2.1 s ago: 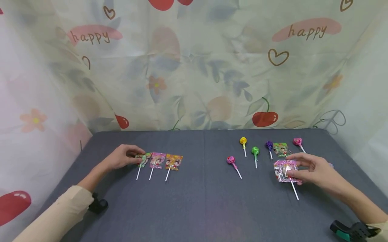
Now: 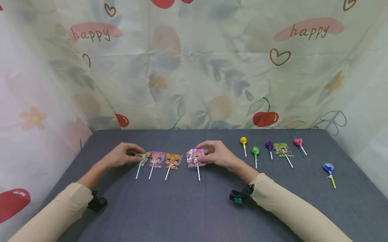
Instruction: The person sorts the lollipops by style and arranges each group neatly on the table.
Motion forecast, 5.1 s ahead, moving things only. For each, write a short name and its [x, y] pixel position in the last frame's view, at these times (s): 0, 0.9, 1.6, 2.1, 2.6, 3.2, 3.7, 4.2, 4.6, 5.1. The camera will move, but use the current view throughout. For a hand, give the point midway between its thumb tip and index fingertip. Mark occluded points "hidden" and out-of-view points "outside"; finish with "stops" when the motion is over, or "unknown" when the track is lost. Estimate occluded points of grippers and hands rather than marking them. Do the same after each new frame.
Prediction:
right hand: [197, 153] [193, 156] [193, 156] [192, 157] [196, 155] [237, 141] [270, 138] [275, 142] [275, 147] [275, 148]

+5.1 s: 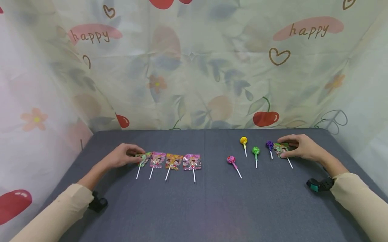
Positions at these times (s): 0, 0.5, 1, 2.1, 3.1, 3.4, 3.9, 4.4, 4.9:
flat lollipop in green square wrapper: [283, 150] [284, 150] [287, 149] [232, 149] [211, 156] [210, 158] [210, 160] [211, 162] [212, 162]
right hand: [275, 147] [276, 147] [280, 143] [230, 144] [210, 151] [208, 153] [207, 154] stops

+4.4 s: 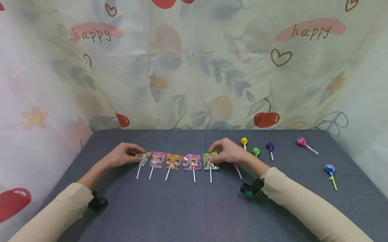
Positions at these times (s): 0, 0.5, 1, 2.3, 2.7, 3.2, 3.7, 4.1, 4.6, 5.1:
right hand: [209, 155] [209, 156] [209, 157] [209, 157] [210, 156] [219, 152] [232, 156] stops

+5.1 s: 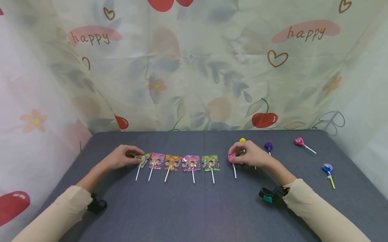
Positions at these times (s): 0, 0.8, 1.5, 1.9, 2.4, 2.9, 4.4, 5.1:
round pink lollipop: [232, 161] [188, 171] [139, 195] [131, 199] [131, 201] [131, 199] stops
right hand: [228, 157] [186, 168] [140, 190] [132, 194] [132, 195] [133, 193] [185, 167] [231, 144]

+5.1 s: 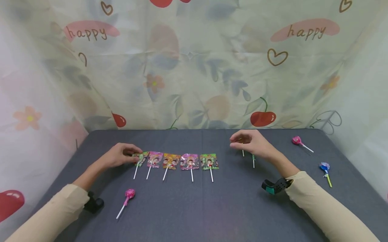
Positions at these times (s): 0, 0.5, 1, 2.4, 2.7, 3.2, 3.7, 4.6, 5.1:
round yellow lollipop: [241, 142] [241, 142] [241, 142] [245, 139] [242, 142] [232, 144] [212, 156] [162, 190] [145, 200]
right hand: [230, 143] [239, 137] [239, 137] [241, 136] [238, 138] [229, 141] [210, 153] [163, 185] [146, 194]

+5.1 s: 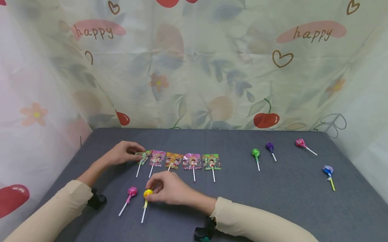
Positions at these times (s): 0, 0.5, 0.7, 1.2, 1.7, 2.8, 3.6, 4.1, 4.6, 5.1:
right hand: [149, 192] [144, 190] [144, 190] [145, 190] [144, 190] [182, 179] [230, 162] [251, 151] stops

